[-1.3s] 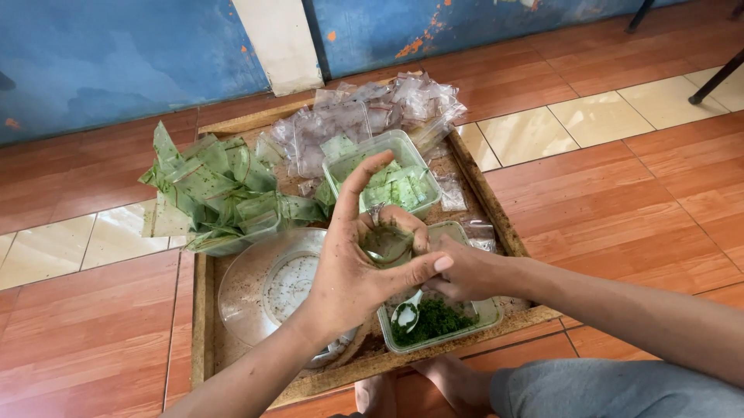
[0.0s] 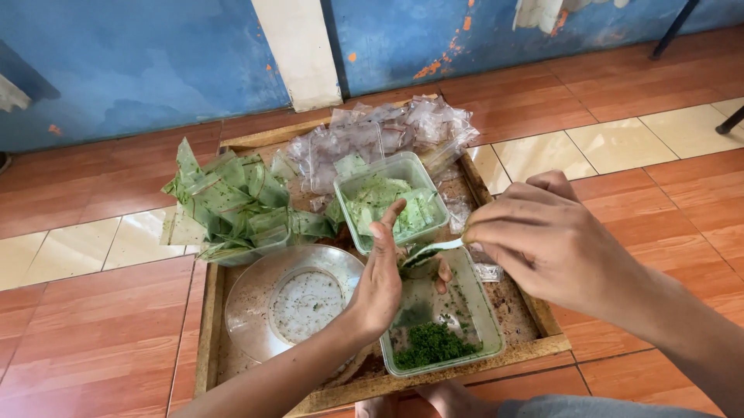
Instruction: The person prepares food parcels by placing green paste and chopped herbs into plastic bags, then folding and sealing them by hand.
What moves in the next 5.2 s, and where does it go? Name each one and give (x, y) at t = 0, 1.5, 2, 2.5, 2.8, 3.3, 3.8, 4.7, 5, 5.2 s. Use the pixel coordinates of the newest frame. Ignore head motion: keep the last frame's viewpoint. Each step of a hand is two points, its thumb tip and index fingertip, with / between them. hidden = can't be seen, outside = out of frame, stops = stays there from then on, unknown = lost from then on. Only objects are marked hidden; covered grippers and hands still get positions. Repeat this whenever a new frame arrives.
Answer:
small white plastic spoon: (439, 246) (450, 228) (454, 301) (450, 313) (443, 312) (455, 293) (454, 294) (458, 292) (463, 294) (464, 296)
small green-stained plastic bag: (413, 267) (375, 280) (315, 276) (317, 309) (317, 309) (317, 309) (317, 309) (333, 324) (322, 287) (297, 247)
left hand: (378, 229)/(399, 198) (345, 226)/(388, 204) (289, 226)/(326, 217) (311, 238)/(338, 232) (405, 282)/(404, 232) (439, 310)/(454, 256) (420, 319)/(435, 251) (343, 356)/(361, 316) (334, 313)/(336, 253) (314, 263)/(303, 206)
right hand: (477, 242)/(467, 243) (506, 219)/(483, 228) (484, 285)/(450, 288) (455, 306)/(449, 298) (448, 319)/(444, 304) (461, 306)/(460, 283) (458, 308)/(443, 278) (462, 303)/(456, 280) (467, 305)/(464, 280) (469, 307)/(462, 283)

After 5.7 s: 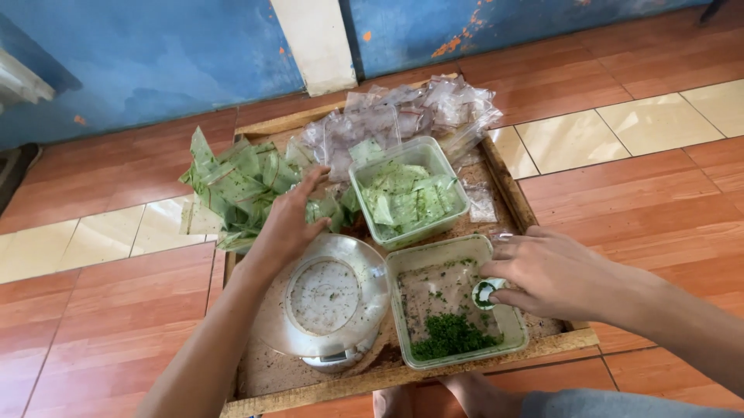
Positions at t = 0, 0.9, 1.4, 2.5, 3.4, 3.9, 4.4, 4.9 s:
small white plastic spoon: (492, 288) (458, 273) (464, 278) stops
small green-stained plastic bag: hidden hidden hidden (432, 195) (417, 251) (370, 249) (367, 267) (388, 261)
flat green-stained plastic bag: hidden hidden hidden (442, 175) (436, 229) (430, 209) (415, 199) (416, 209)
left hand: (333, 223)/(326, 165) (436, 326)/(451, 283) (444, 339)/(456, 300) (397, 254)/(390, 214) (442, 289)/(417, 216) (390, 258)/(373, 224) (406, 279)/(385, 235) (411, 282)/(393, 229)
right hand: (493, 300)/(482, 271) (456, 238)/(460, 225) (447, 208)/(453, 210) (458, 188)/(453, 183) (462, 224)/(453, 228) (482, 181)/(472, 180) (423, 202)/(434, 177) (395, 278)/(394, 264)

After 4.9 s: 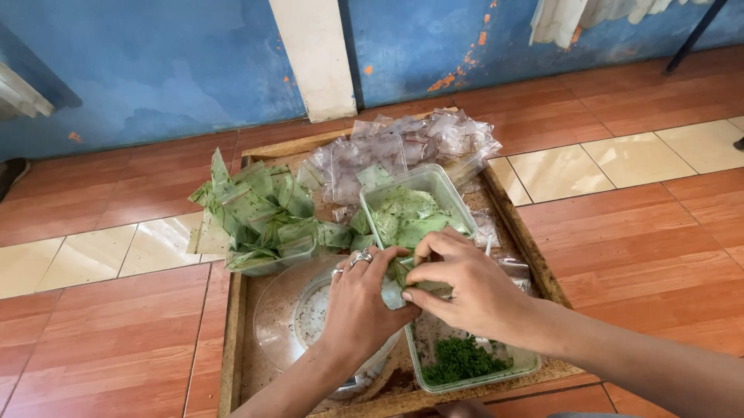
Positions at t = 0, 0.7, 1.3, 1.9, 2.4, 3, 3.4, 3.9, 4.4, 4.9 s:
small white plastic spoon: (476, 298) (476, 298) (476, 298) (476, 298) (476, 298) (483, 313) (458, 329) (458, 305) (459, 326) (461, 330)
small green-stained plastic bag: (399, 282) (412, 289) (421, 285) (427, 289) (413, 286) (402, 307) (403, 301) (416, 296) (421, 288) (412, 290)
left hand: (419, 303)/(402, 251) (425, 306)/(409, 307) (437, 304)/(427, 264) (433, 295)/(443, 277) (439, 286)/(430, 264) (433, 317)/(419, 263) (432, 310)/(423, 278) (445, 302)/(438, 276) (455, 293)/(445, 266) (445, 295)/(438, 269)
right hand: (407, 299)/(406, 285) (430, 300)/(429, 297) (436, 304)/(432, 295) (443, 313)/(439, 295) (463, 297)/(461, 290) (507, 293)/(492, 300) (473, 316)/(464, 322) (481, 296)/(467, 299) (459, 319)/(469, 314) (476, 309)/(485, 326)

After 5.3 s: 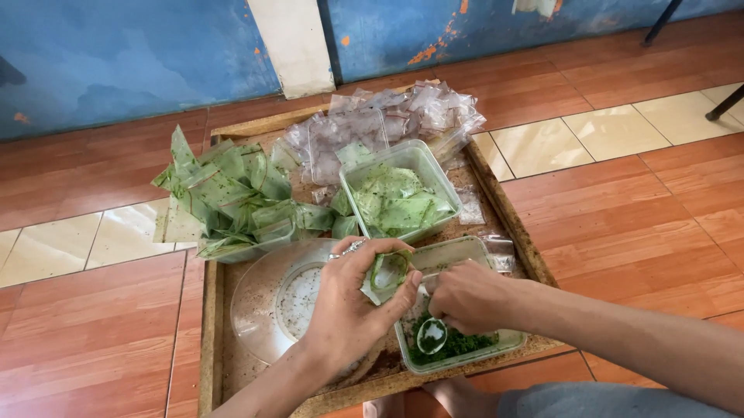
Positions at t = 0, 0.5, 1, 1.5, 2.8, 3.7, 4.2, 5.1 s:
small white plastic spoon: (434, 330) (478, 325) (449, 327) (427, 316) (424, 303) (430, 317) (420, 310) (427, 309)
right hand: (442, 302)/(458, 316) (479, 288)/(478, 295) (448, 320)/(452, 326) (434, 307)/(452, 317) (456, 282)/(441, 298) (436, 305)/(438, 294) (425, 306)/(440, 299) (444, 288)/(445, 305)

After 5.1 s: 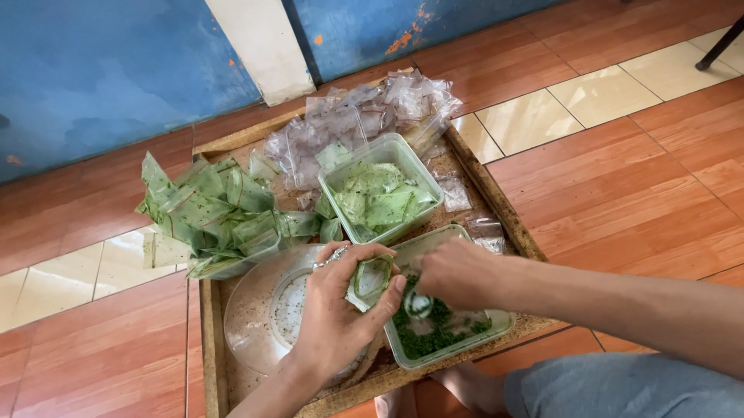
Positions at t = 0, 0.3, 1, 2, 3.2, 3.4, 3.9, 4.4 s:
small white plastic spoon: (420, 301) (435, 284) (413, 271) hidden (417, 277) stops
right hand: (436, 278)/(439, 294) (438, 264)/(457, 274) (434, 255)/(441, 275) (436, 262)/(446, 273) (422, 284)/(457, 280) (423, 285)/(460, 282) (423, 307)/(462, 280) (425, 289)/(461, 283)

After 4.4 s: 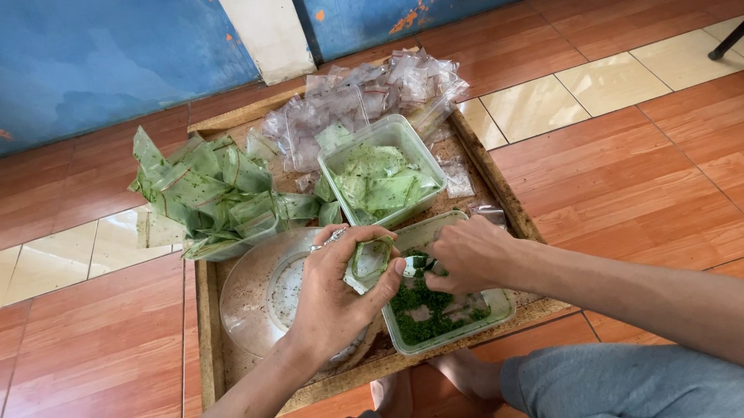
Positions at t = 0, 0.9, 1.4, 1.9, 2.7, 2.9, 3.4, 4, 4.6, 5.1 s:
small white plastic spoon: (418, 264) (417, 270) (419, 269) (417, 269) (418, 268) (416, 266) (414, 249) (424, 261) (433, 273) (421, 260)
right hand: (424, 274)/(461, 268) (421, 284)/(469, 270) (426, 295)/(468, 265) (419, 281)/(469, 268) (433, 287)/(446, 257) (452, 258)/(419, 248) (450, 253)/(417, 238) (442, 263)/(465, 272) (448, 272)/(449, 262) (453, 247)/(445, 250)

